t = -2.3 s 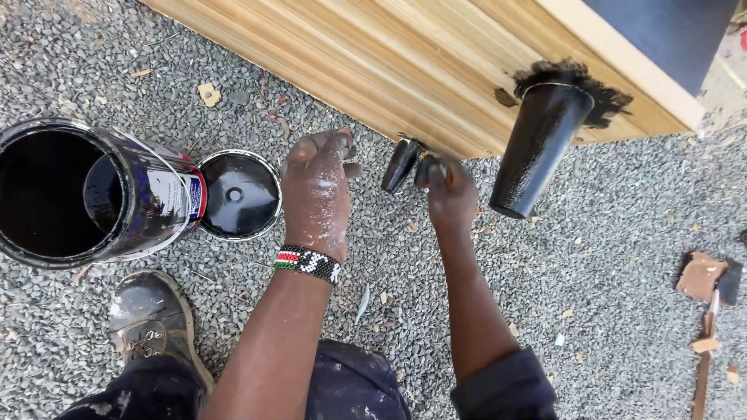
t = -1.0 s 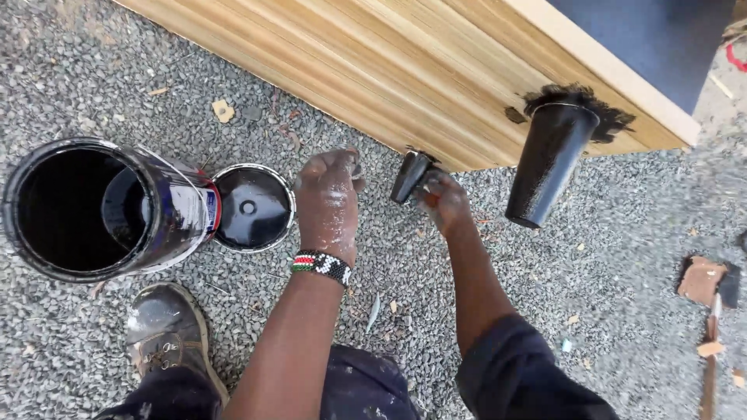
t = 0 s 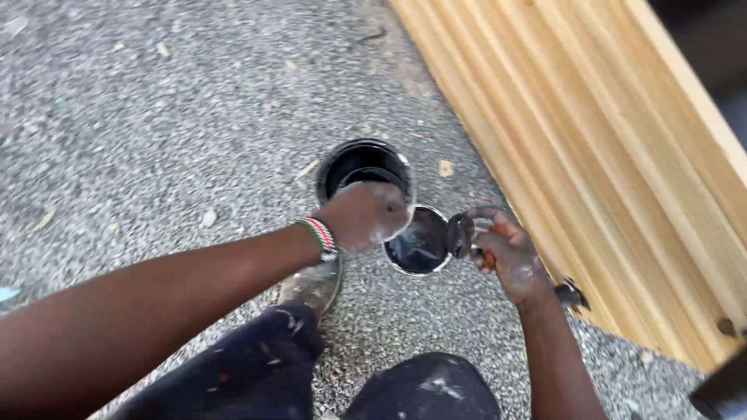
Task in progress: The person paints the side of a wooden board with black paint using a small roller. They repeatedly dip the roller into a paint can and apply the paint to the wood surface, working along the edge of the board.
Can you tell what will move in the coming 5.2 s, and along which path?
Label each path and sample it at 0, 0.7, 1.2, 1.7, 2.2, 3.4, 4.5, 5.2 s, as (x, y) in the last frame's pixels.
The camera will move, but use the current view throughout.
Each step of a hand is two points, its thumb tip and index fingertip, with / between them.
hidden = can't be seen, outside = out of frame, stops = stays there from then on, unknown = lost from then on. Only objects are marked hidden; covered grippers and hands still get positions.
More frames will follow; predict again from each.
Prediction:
small paint brush with orange handle: (465, 237) (361, 192) (359, 195) (359, 205) (355, 209) (453, 240) (549, 322) (581, 317)
left hand: (398, 218)/(395, 215) (312, 182)/(312, 177) (316, 183)/(318, 182) (319, 188)/(327, 193) (319, 184)/(329, 191) (362, 176)/(363, 171) (533, 312)/(544, 309) (517, 302)/(534, 295)
right hand: (471, 237)/(468, 217) (366, 192)/(366, 188) (362, 189)/(367, 193) (354, 191)/(353, 198) (347, 201)/(354, 207) (460, 236)/(451, 232) (549, 324)/(548, 316) (585, 319)/(576, 319)

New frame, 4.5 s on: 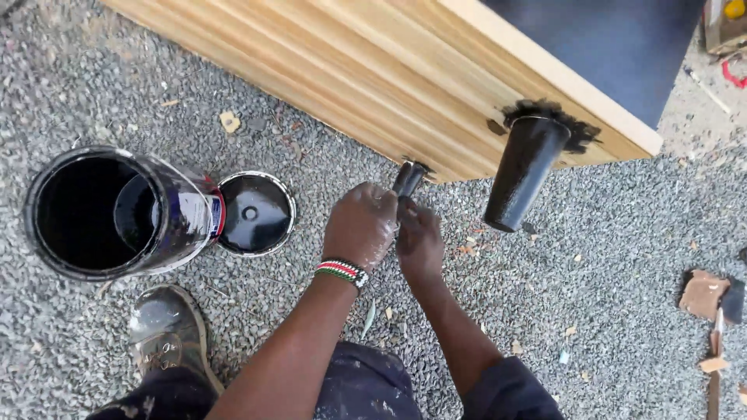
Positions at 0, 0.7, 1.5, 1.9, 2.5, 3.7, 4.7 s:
small paint brush with orange handle: (406, 210) (430, 186) (393, 201) hidden hidden hidden (418, 221)
left hand: (382, 214)/(388, 206) (364, 215)/(372, 198) (357, 181)/(354, 179) (347, 173)/(346, 176) (342, 171)/(337, 175) (349, 174)/(341, 177) (373, 191)/(377, 187)
right hand: (406, 212)/(402, 206) (433, 186)/(429, 191) (393, 224)/(400, 203) (394, 172)/(396, 171) (384, 184)/(383, 180) (389, 195)/(392, 192) (416, 224)/(415, 212)

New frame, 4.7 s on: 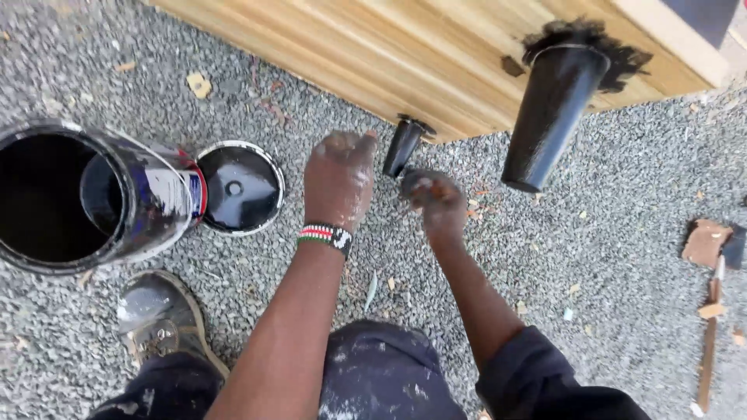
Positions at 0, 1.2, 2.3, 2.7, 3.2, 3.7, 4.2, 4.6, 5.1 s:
small paint brush with orange handle: (418, 183) (396, 178) (437, 150) (405, 119) (350, 165) (112, 187) (136, 185) (119, 219) (96, 209)
left hand: (367, 152)/(372, 147) (363, 164)/(367, 156) (350, 146)/(349, 136) (335, 145)/(337, 139) (305, 170)/(314, 172) (292, 149)/(299, 149) (275, 148)/(286, 153) (251, 154)/(264, 162) (261, 158)/(245, 160)
right hand: (417, 186)/(415, 174) (402, 189)/(400, 187) (430, 159)/(426, 156) (406, 147)/(402, 132) (349, 164)/(356, 158) (120, 185)/(123, 181) (109, 175)/(130, 170) (96, 217)/(111, 217) (66, 207)/(82, 204)

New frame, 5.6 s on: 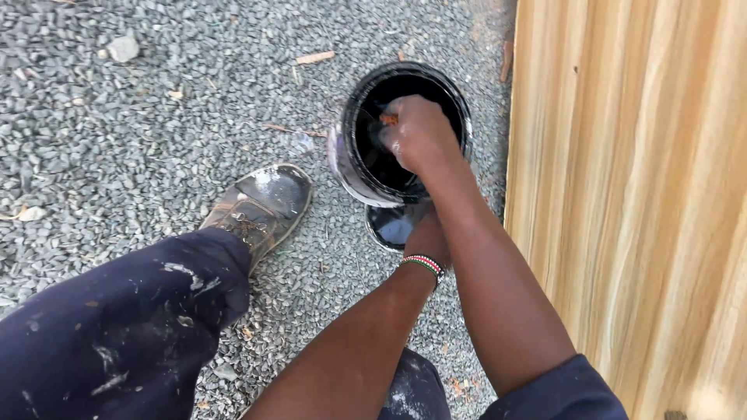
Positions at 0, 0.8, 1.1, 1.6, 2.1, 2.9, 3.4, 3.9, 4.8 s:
small paint brush with orange handle: (384, 125) (390, 154) (400, 164) (510, 251) (512, 332) (483, 342) (508, 356) (503, 352) (492, 345)
left hand: (454, 222)/(442, 219) (463, 214)/(447, 214) (459, 211)/(447, 214) (444, 224)/(436, 221) (482, 277)/(476, 271) (510, 299)/(501, 300) (499, 295)/(494, 290) (503, 279)/(488, 271) (493, 273)/(486, 265)
right hand: (387, 126)/(386, 120) (390, 139)/(386, 139) (390, 144)/(393, 148) (519, 235)/(502, 218) (499, 329)/(501, 321) (476, 339)/(475, 336) (494, 348)/(491, 343) (470, 324)/(469, 319) (488, 342)/(482, 338)

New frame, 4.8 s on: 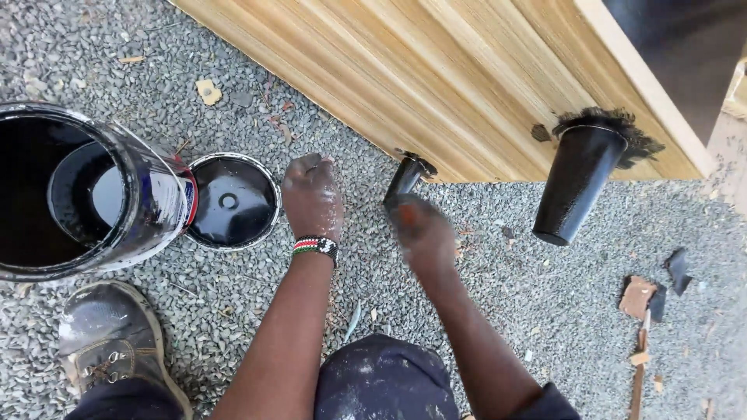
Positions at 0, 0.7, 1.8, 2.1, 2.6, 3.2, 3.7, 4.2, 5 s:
small paint brush with orange handle: (403, 211) (408, 206) (386, 215) (380, 211) (427, 201) (405, 215) (406, 200) (379, 217) (340, 242)
left hand: (333, 163)/(327, 160) (342, 164)/(340, 162) (346, 175)/(347, 164) (337, 172)/(335, 160) (338, 169)/(338, 160) (338, 166)/(337, 158) (331, 158)/(327, 151) (295, 163)/(296, 154) (311, 164)/(311, 156)
right hand: (395, 215)/(392, 214) (414, 202)/(409, 197) (392, 223)/(395, 218) (380, 219)/(386, 215) (427, 207)/(437, 203) (405, 212)/(398, 213) (391, 206)/(392, 206) (383, 204)/(382, 203) (356, 246)/(355, 243)

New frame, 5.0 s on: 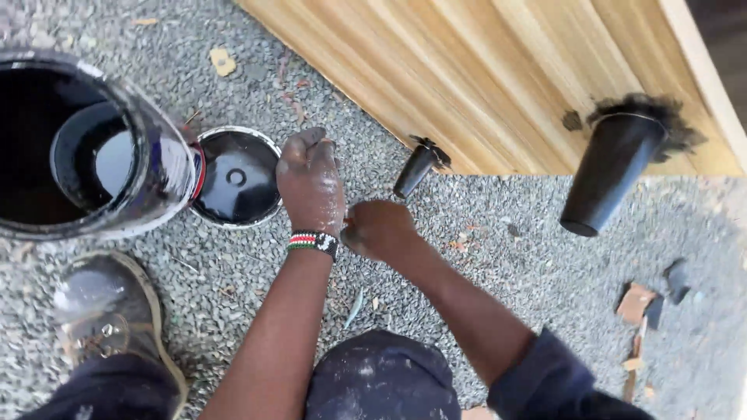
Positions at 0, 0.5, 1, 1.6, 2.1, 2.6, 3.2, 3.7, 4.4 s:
small paint brush with orange handle: (348, 231) (435, 198) (417, 199) (394, 207) (381, 200) (404, 212) (418, 202) (418, 205) (271, 222)
left hand: (328, 146)/(328, 138) (361, 149)/(362, 139) (348, 149)/(344, 139) (332, 151)/(330, 140) (338, 149)/(336, 138) (342, 151)/(339, 140) (328, 156)/(326, 146) (304, 142)/(307, 138) (77, 152)/(126, 163)
right hand: (364, 236)/(363, 233) (429, 197)/(426, 184) (420, 193)/(417, 181) (397, 218)/(395, 212) (380, 206)/(383, 212) (408, 219)/(397, 214) (420, 204)/(416, 192) (412, 200)/(420, 206) (268, 225)/(267, 212)

